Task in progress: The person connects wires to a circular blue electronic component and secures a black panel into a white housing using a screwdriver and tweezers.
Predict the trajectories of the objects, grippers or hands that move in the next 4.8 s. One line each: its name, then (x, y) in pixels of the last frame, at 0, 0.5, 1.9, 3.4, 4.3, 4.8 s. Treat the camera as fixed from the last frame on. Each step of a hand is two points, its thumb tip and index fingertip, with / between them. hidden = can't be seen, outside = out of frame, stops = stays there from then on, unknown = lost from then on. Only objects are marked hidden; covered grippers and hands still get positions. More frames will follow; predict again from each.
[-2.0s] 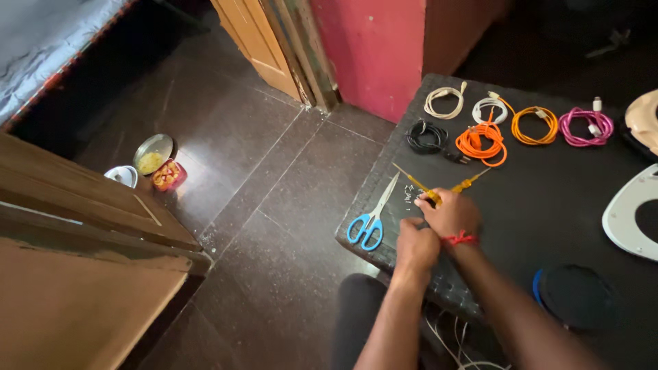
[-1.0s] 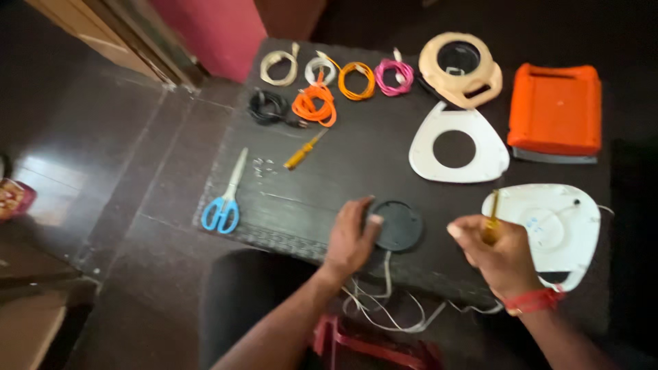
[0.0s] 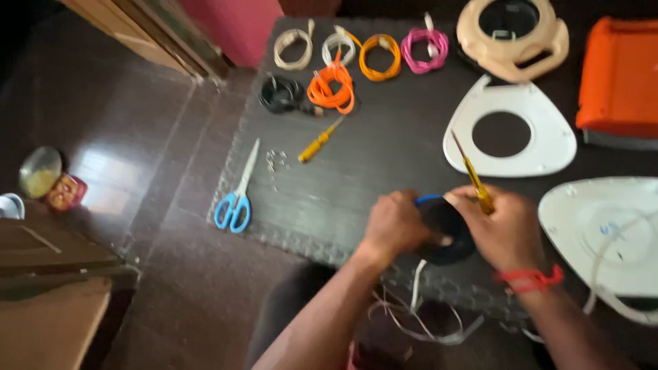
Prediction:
yellow screwdriver: (474, 178) (521, 171) (479, 209) (484, 197) (539, 179) (613, 228)
round black and blue socket component: (444, 228) (477, 216) (486, 231) (484, 230) (489, 226) (482, 227)
left hand: (444, 242)/(415, 205) (475, 202)/(470, 198) (471, 177)/(455, 214) (471, 177)/(457, 213) (464, 181)/(473, 191) (463, 183)/(456, 191)
right hand: (452, 197)/(457, 196) (502, 186)/(505, 178) (497, 207)/(489, 188) (495, 204)/(494, 189) (565, 181)/(559, 167) (641, 175)/(562, 229)

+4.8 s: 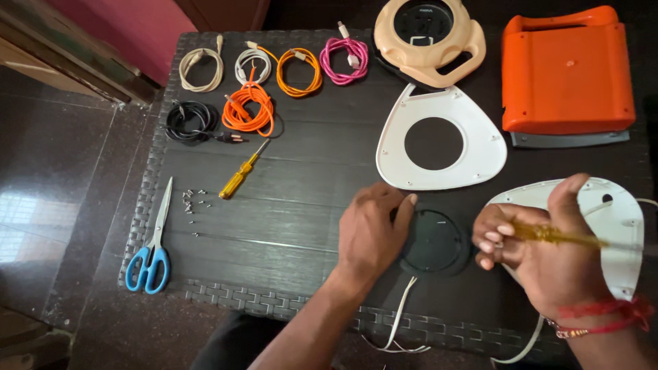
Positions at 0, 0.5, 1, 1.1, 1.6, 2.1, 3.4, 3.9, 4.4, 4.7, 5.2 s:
yellow screwdriver: (565, 237) (518, 211) (584, 171) (541, 177) (467, 175) (458, 182) (429, 207) (480, 177) (503, 188) (503, 214) (473, 215)
small metal screw: (441, 222) (442, 226) hidden hidden hidden (435, 205) hidden hidden hidden hidden hidden
left hand: (409, 195)/(403, 204) (435, 229)/(437, 219) (442, 211)/(437, 209) (435, 202)/(430, 201) (429, 198)/(421, 182) (414, 186)/(403, 183) (423, 230)/(418, 213) (421, 228)/(415, 211) (422, 223)/(417, 204) (417, 225)/(407, 212) (423, 229)/(413, 213)
right hand: (588, 177)/(515, 241) (594, 173)/(514, 230) (529, 163)/(501, 216) (499, 180)/(473, 203) (444, 205)/(443, 200) (441, 208)/(445, 208) (443, 221)/(446, 212) (466, 188)/(477, 174) (505, 193)/(517, 184) (506, 207)/(503, 200) (459, 218)/(473, 202)

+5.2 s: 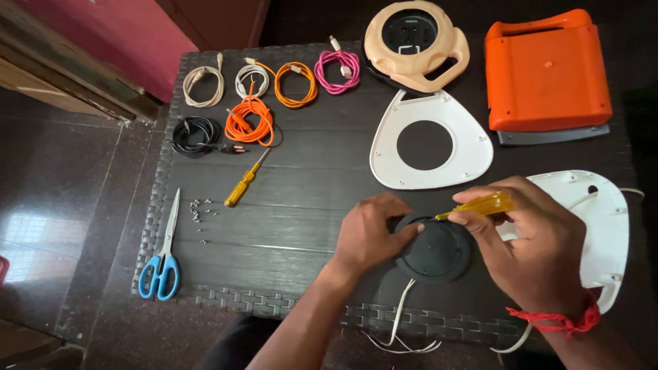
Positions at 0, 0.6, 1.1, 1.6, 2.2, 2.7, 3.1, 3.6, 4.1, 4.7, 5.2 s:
yellow screwdriver: (465, 210) (457, 197) (447, 198) (448, 200) (456, 199) (453, 195) (449, 198) (452, 199) (456, 196) (454, 206) (439, 209)
left hand: (420, 228)/(410, 212) (425, 227)/(417, 207) (421, 223)/(421, 202) (433, 219)/(427, 198) (435, 218)/(432, 206) (434, 214)/(433, 204) (435, 216)/(431, 206) (438, 216)/(436, 208) stops
right hand: (451, 213)/(464, 197) (447, 198)/(461, 151) (446, 185)/(442, 168) (420, 203)/(455, 187) (445, 202)/(446, 184) (427, 205)/(449, 180) (449, 202)/(435, 185) (429, 205)/(459, 179) (444, 207)/(450, 185) (422, 215)/(452, 179) (451, 212)/(420, 186)

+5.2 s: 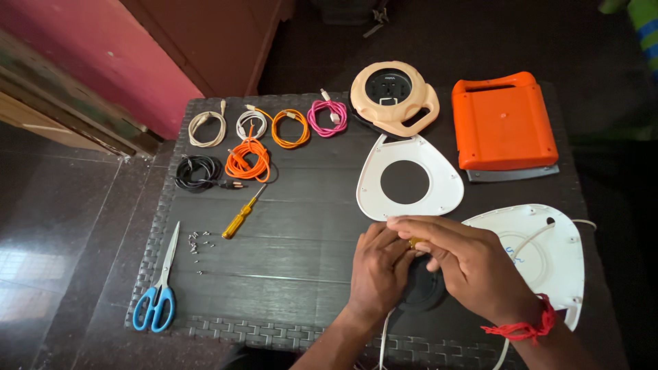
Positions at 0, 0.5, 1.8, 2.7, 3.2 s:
yellow screwdriver: (416, 242) (426, 229) (416, 236) (434, 230) (499, 246)
left hand: (415, 249)/(417, 239) (415, 250)/(416, 240) (416, 247)/(414, 241) (422, 254)/(418, 237) (414, 254)/(402, 242)
right hand: (427, 244)/(399, 221) (407, 237)/(421, 218) (420, 241)/(406, 222) (415, 231)/(445, 230) (517, 195)/(493, 205)

